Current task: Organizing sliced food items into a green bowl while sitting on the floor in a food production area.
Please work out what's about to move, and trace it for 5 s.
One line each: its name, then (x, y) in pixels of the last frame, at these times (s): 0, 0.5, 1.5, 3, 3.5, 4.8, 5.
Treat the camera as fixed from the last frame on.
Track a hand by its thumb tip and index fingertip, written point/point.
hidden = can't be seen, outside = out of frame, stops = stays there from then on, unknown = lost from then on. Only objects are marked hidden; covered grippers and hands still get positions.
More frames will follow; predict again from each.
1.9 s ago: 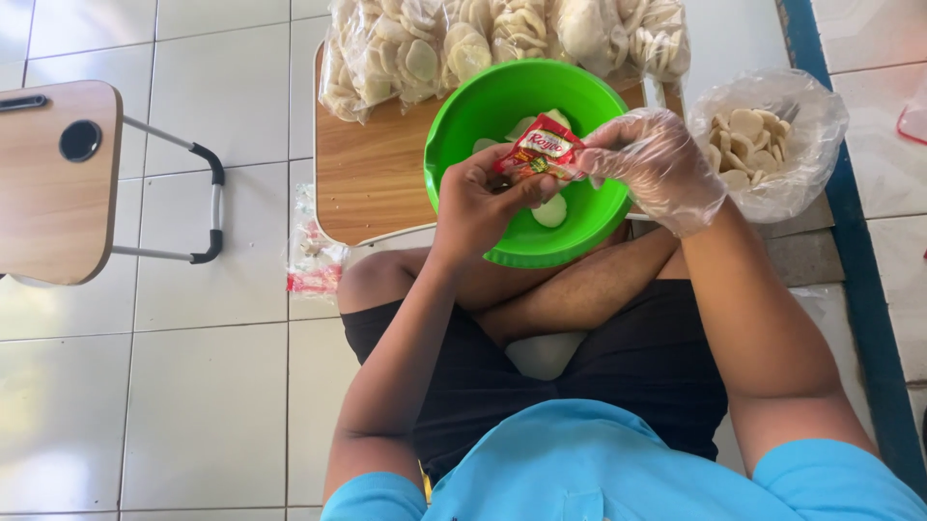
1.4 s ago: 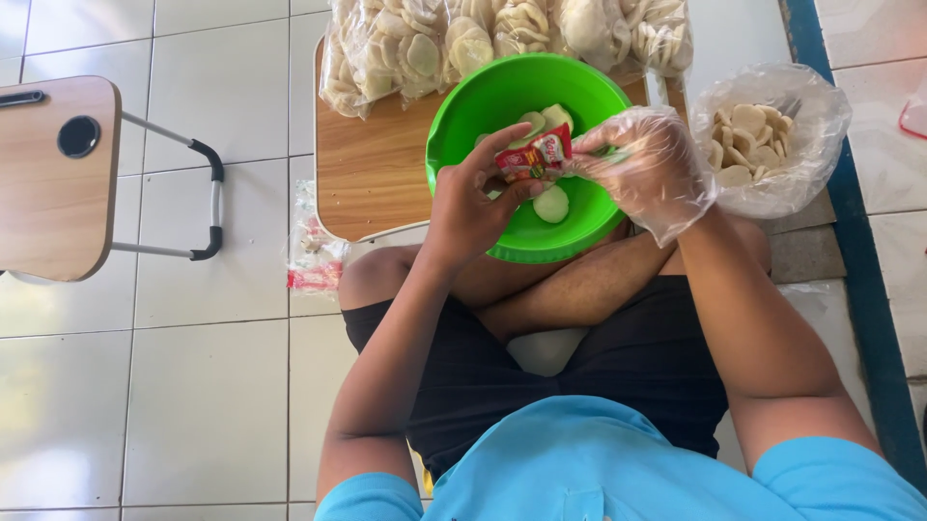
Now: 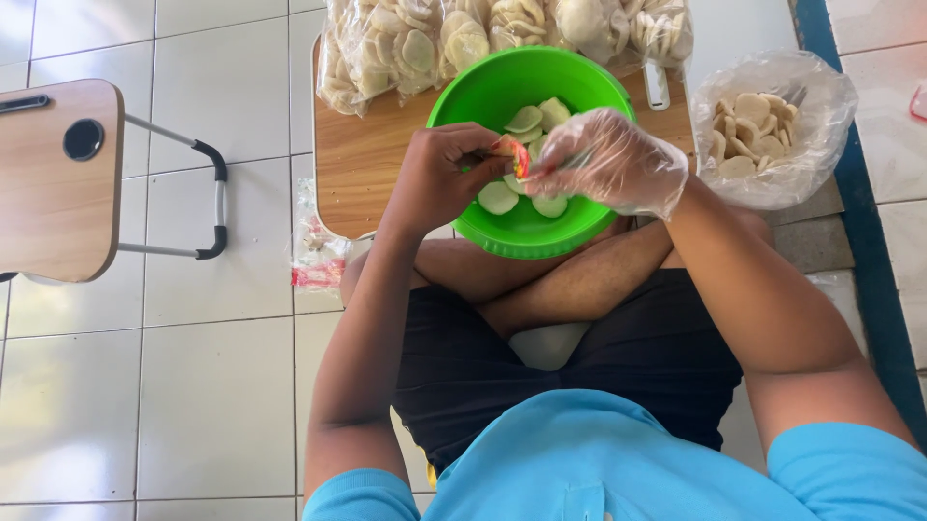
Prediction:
red seasoning sachet: (517, 156) (516, 142) (481, 109) (514, 116) (508, 102) (534, 148) (554, 178)
left hand: (516, 163)/(507, 154) (511, 159)/(504, 166) (469, 135)/(463, 148) (504, 135)/(497, 142) (499, 134)/(483, 137) (538, 167)/(529, 122) (542, 183)/(528, 186)
right hand: (514, 187)/(532, 185) (520, 150)/(539, 160) (473, 115)/(485, 120) (528, 132)/(535, 141) (511, 134)/(507, 114) (548, 166)/(562, 165) (561, 165)/(569, 161)

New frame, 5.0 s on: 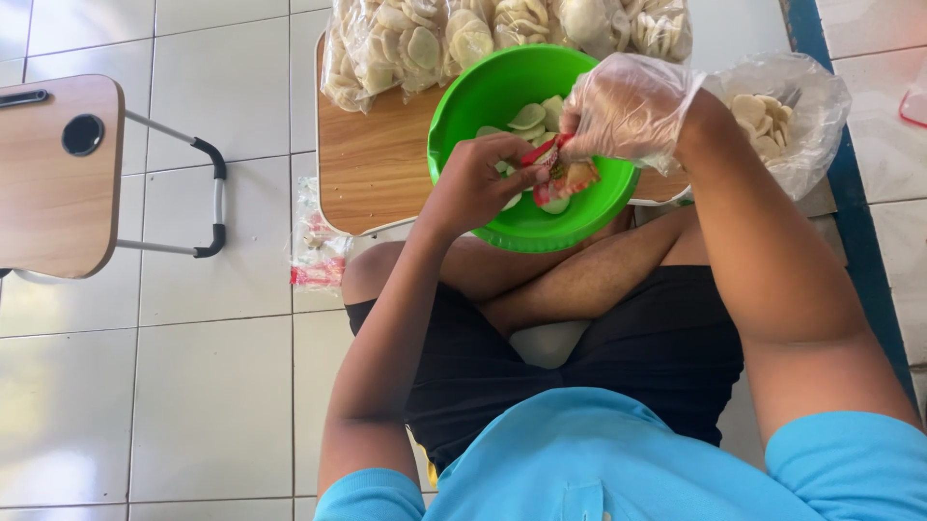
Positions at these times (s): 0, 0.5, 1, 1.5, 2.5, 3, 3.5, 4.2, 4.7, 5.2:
green plastic bowl: (535, 148) (535, 148) (535, 148) (535, 148) (535, 148) (535, 148) (535, 148) (531, 153) (499, 173) (578, 186)
red seasoning sachet: (559, 168) (544, 130) (530, 128) (532, 143) (517, 135) (478, 123) (505, 126) (664, 127) (647, 95) (647, 95)
bunch of round white food slices: (533, 133) (533, 133) (533, 133) (533, 133) (533, 133) (533, 133) (533, 133) (544, 138) (518, 137) (570, 161)
left hand: (549, 171)/(534, 175) (528, 139)/(527, 146) (523, 130)/(522, 136) (525, 142)/(524, 117) (509, 142)/(510, 96) (471, 134)/(466, 93) (501, 130)/(502, 97) (457, 174)/(453, 159) (437, 223)/(422, 183) (487, 206)/(492, 201)
right hand: (566, 155)/(573, 151) (543, 117)/(550, 125) (546, 152)/(549, 128) (539, 146)/(537, 136) (517, 139)/(519, 135) (497, 120)/(489, 127) (517, 142)/(513, 156) (662, 137)/(664, 143) (593, 160)/(602, 144) (688, 154)/(689, 132)

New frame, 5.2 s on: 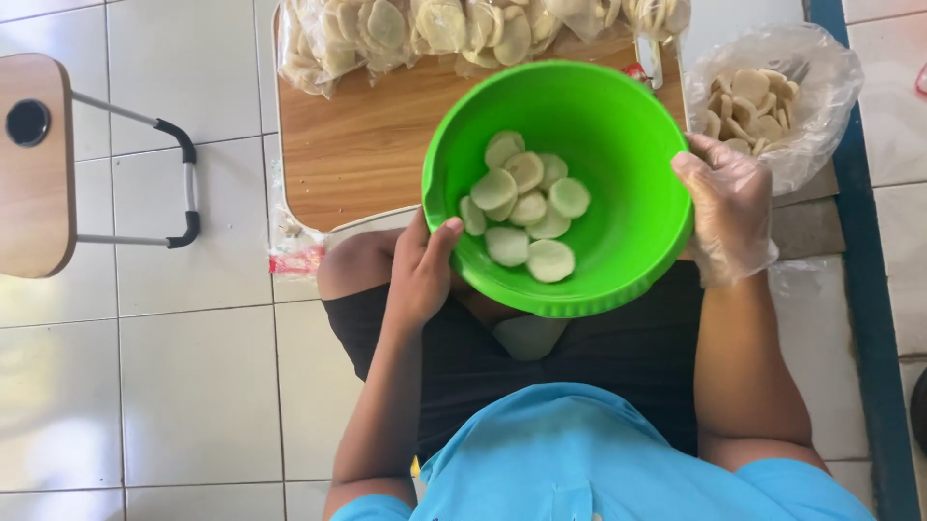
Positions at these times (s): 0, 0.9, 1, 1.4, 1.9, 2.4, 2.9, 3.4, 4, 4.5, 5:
green plastic bowl: (559, 188) (506, 170) (508, 176) (507, 169) (508, 161) (513, 155) (505, 149) (511, 151) (505, 150) (528, 284) (524, 299)
bunch of round white food slices: (524, 203) (510, 179) (510, 188) (511, 175) (509, 168) (505, 156) (505, 143) (503, 161) (500, 172) (499, 285) (527, 306)
left hand: (454, 220)/(462, 210) (408, 206)/(414, 175) (410, 207)/(417, 178) (412, 208)/(420, 188) (411, 204)/(416, 187) (414, 198)/(419, 194) (406, 192)/(411, 192) (412, 190)/(417, 193) (429, 214)/(424, 177) (457, 317)/(456, 242) (463, 320)/(466, 269)
right hand: (677, 160)/(679, 133) (615, 162)/(622, 137) (615, 169)/(620, 144) (615, 156)/(621, 134) (617, 153)/(628, 129) (621, 146)/(634, 123) (616, 141)/(623, 122) (619, 146)/(626, 121) (616, 155)/(617, 130) (487, 340)/(487, 263) (524, 281)/(520, 273)

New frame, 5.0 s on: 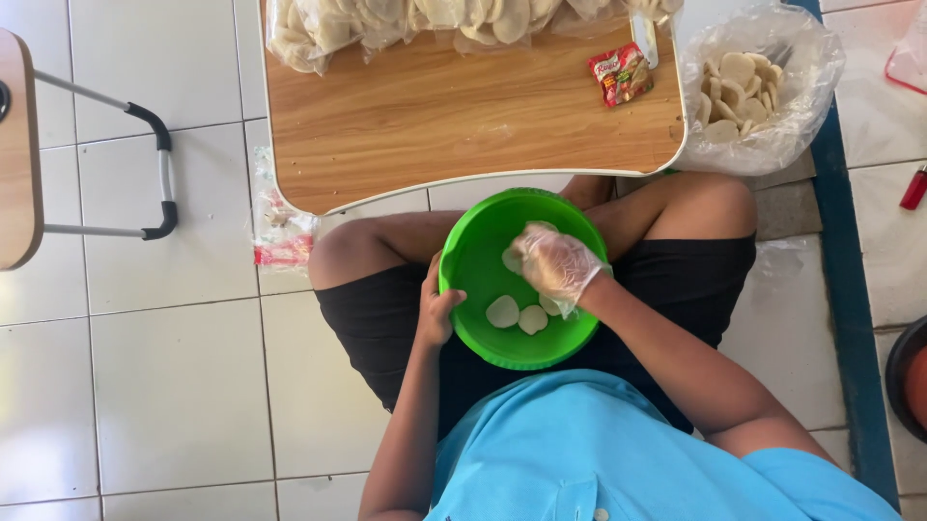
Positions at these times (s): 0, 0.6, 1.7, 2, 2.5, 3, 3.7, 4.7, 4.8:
green plastic bowl: (523, 278) (520, 271) (517, 264) (516, 259) (518, 256) (517, 256) (519, 271) stops
bunch of round white food slices: (524, 287) (527, 294) (496, 266) (516, 268) (504, 260) (480, 262) (505, 298) (491, 302) (503, 300)
left hand: (465, 298)/(466, 248) (460, 284)/(465, 242) (459, 273)/(468, 236) (460, 267)/(468, 235) (462, 267)/(469, 226) (457, 265)/(464, 232) (455, 275)/(453, 244) (460, 271)/(456, 240) (460, 269)/(459, 236)
right hand: (523, 259)/(519, 252) (521, 268)/(517, 256) (487, 303)/(467, 259) (518, 257)/(520, 242) (523, 289)/(506, 258) (473, 290)/(473, 234) (496, 306)/(484, 250) (491, 305)/(480, 277) (493, 278)/(482, 264)

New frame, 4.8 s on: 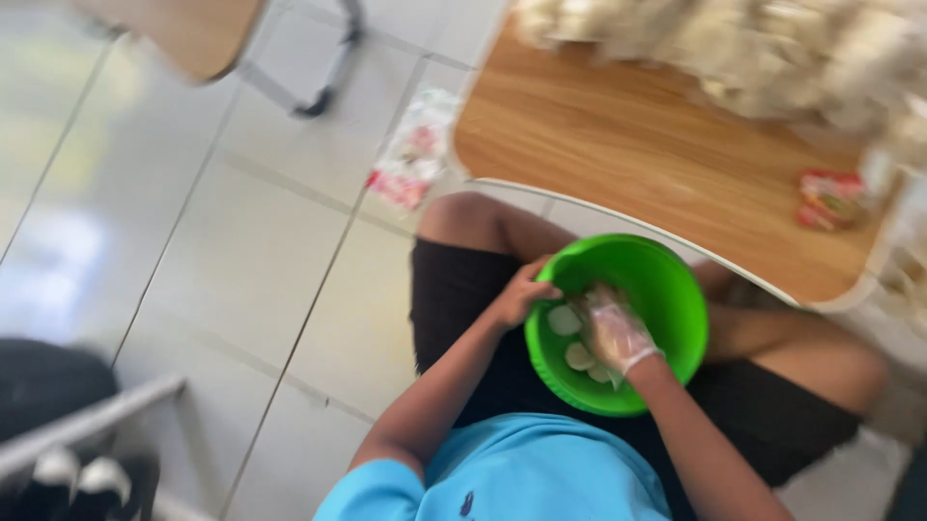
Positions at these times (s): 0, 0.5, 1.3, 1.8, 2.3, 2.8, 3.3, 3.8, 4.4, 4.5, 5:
green plastic bowl: (617, 324) (623, 330) (626, 326) (624, 319) (629, 316) stops
bunch of round white food slices: (579, 344) (579, 332) (595, 322) (607, 334) (590, 323) (613, 325) (598, 321) (584, 316) (610, 327) (614, 323) (599, 317)
left hand: (563, 295)/(576, 265) (568, 295)/(592, 265) (570, 294)/(594, 264) (569, 289)/(590, 266) (577, 288)/(597, 265) (585, 287)/(602, 266) (585, 285)/(601, 268) (578, 272)/(603, 254) stops
right hand: (583, 320)/(578, 301) (581, 358)/(596, 306) (566, 327)/(565, 305) (630, 303)/(624, 289) (592, 351)/(606, 313) (640, 298)/(642, 282) (597, 341)/(626, 313) (591, 318)/(606, 282) (640, 302)/(627, 290) (647, 300)/(628, 284) (589, 356)/(599, 315)

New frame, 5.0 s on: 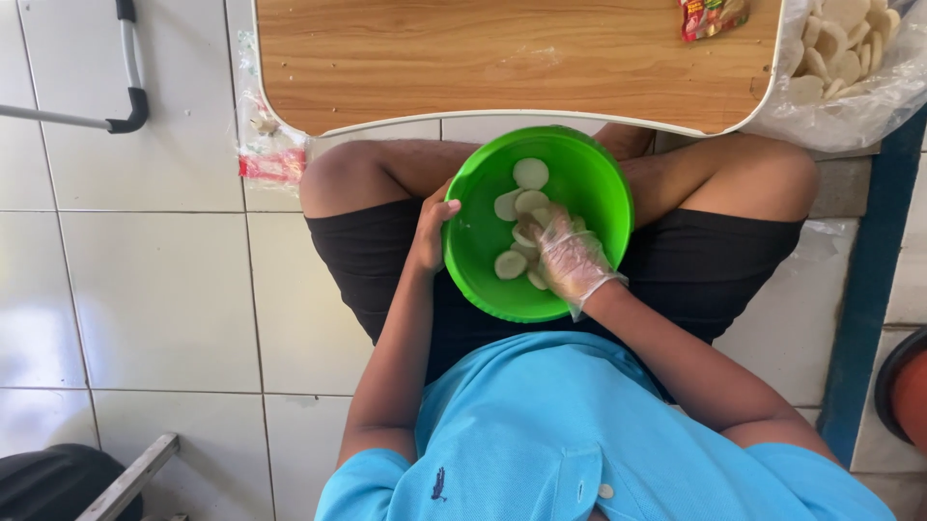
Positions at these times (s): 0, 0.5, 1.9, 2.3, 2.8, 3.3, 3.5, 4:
bunch of round white food slices: (526, 224) (537, 219) (524, 241) (506, 226) (541, 240) (529, 227) (529, 229) (513, 244)
right hand: (531, 268)/(526, 222) (536, 185)/(564, 154) (537, 217)/(540, 190) (475, 274)/(487, 195) (543, 198)/(525, 195) (548, 226)/(540, 209) (542, 182)/(545, 171) (505, 260)/(499, 226)

